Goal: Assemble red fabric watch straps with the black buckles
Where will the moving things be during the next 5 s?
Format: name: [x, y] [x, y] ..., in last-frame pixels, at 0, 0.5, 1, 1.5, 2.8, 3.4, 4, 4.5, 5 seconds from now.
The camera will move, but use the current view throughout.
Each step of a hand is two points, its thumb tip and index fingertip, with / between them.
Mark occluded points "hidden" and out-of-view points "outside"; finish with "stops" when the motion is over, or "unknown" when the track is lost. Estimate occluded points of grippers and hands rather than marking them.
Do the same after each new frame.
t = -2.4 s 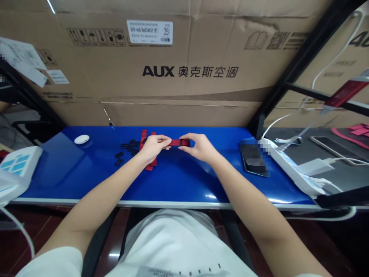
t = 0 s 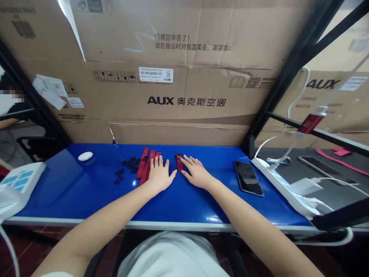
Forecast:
red fabric strap with black buckles: [179, 162] [205, 153] stops
red fabric strap: [157, 156] [175, 162] [182, 167] [190, 169] [194, 166] [194, 168] [194, 170] stops
black plastic buckle: hidden hidden hidden hidden hidden hidden [140, 165] [142, 165] [175, 168]
left hand: [176, 171]/[169, 160] [172, 174]/[179, 165] [170, 167]/[174, 159] [148, 157]/[140, 156] [144, 164]/[145, 163] [142, 169]/[142, 168] [141, 169]/[139, 165] [145, 168]/[143, 164] [177, 167]/[178, 163]
right hand: [182, 171]/[181, 159] [200, 164]/[195, 156] [195, 169]/[193, 167] [179, 173]/[181, 167] [184, 162]/[188, 163] [184, 162]/[185, 164] [182, 164]/[184, 166] [181, 165]/[183, 167] [181, 169]/[182, 171]

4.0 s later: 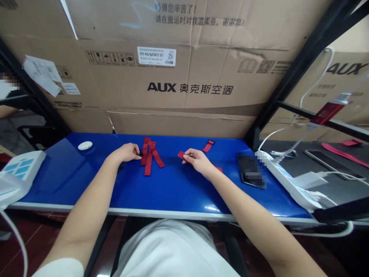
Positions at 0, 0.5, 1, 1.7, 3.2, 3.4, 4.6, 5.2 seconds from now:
red fabric strap: [195, 161] [195, 162] [194, 164] [189, 163] [177, 155] [178, 155] [181, 163] [180, 160]
black plastic buckle: [140, 155] [142, 156] [176, 159] [175, 159] [166, 154] [169, 153] hidden [178, 158]
left hand: [140, 159]/[139, 156] [145, 159]/[143, 154] [177, 157]/[179, 154] [179, 164]/[180, 156] [163, 153]/[163, 150] [168, 151]/[165, 151] [183, 163]/[184, 160] [183, 166]/[183, 155]
right hand: [183, 155]/[185, 158] [182, 157]/[184, 159] [182, 160]/[182, 162] [179, 157]/[181, 159] [195, 160]/[194, 156] [189, 156]/[188, 154] [182, 163]/[184, 166] [182, 160]/[185, 161]

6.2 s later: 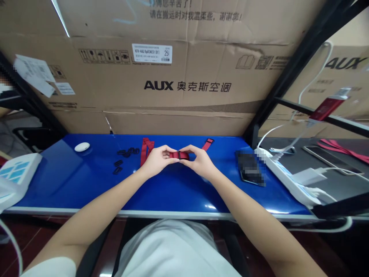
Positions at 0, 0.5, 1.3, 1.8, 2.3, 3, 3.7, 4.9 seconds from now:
red fabric strap: [179, 155] [180, 157] [181, 159] [177, 158] [176, 153] [175, 149] stops
black plastic buckle: [179, 155] [179, 157] [185, 158] [180, 152] [177, 148] [175, 143] stops
left hand: [180, 161]/[176, 153] [178, 162]/[175, 154] [175, 159]/[171, 157] [169, 162]/[167, 164] [178, 167]/[182, 160] [175, 160]/[173, 149] [174, 158]/[170, 148] [174, 158]/[170, 148]
right hand: [180, 161]/[180, 153] [182, 161]/[180, 152] [185, 163]/[181, 157] [186, 154]/[180, 145] [194, 155]/[193, 147] [181, 158]/[182, 147] [179, 157]/[182, 146] unknown

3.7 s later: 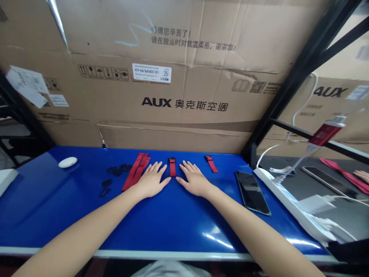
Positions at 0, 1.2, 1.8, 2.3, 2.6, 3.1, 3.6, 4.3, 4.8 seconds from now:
red fabric strap: [172, 167] [172, 167] [184, 163] [202, 161] stops
red fabric strap: [140, 171] [140, 171] [137, 173] [166, 171] [169, 183] [179, 184] [181, 180] [186, 180] [187, 182]
black plastic buckle: [172, 160] [172, 160] [183, 158] [202, 155] stops
black plastic strap loop: hidden hidden hidden hidden hidden [127, 167] [162, 170] [172, 173] hidden
left hand: [171, 178]/[167, 165] [171, 178]/[166, 166] [145, 167]/[136, 166] [163, 175]/[170, 174] [168, 173]/[166, 170] [129, 168]/[126, 166] [165, 165]/[160, 165] [174, 172]/[171, 171] [130, 170]/[131, 167]

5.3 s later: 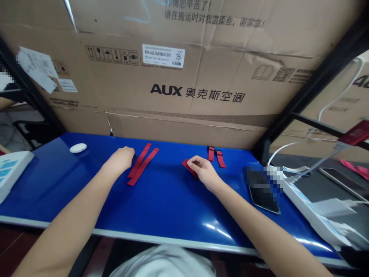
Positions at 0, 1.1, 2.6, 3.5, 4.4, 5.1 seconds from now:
red fabric strap: [196, 172] [195, 173] [196, 171] [185, 170] [174, 162] [179, 166]
black plastic buckle: hidden [128, 161] [185, 167] [181, 169] [161, 160] hidden
left hand: [129, 162]/[132, 161] [131, 164]/[129, 160] [181, 169]/[181, 163] [183, 168]/[184, 166] [160, 159]/[159, 158] [183, 163]/[181, 160]
right hand: [188, 162]/[189, 165] [186, 163]/[187, 167] [188, 164]/[187, 163] [185, 169]/[186, 171] [195, 166]/[194, 163] [184, 169]/[184, 173]

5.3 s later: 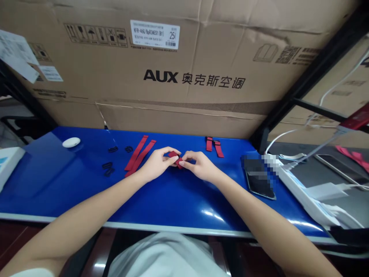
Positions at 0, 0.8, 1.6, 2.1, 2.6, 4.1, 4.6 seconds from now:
black plastic buckle: hidden [182, 157] [179, 155] [178, 158] [174, 152] [174, 147] [174, 147]
left hand: [181, 157]/[181, 154] [182, 163]/[182, 154] [179, 160]/[176, 152] [178, 156]/[174, 154] [175, 171]/[179, 167] [174, 166]/[170, 152] [174, 166]/[170, 152]
right hand: [179, 162]/[181, 166] [183, 159]/[184, 161] [180, 162]/[179, 153] [179, 164]/[177, 155] [185, 157]/[183, 151] unknown

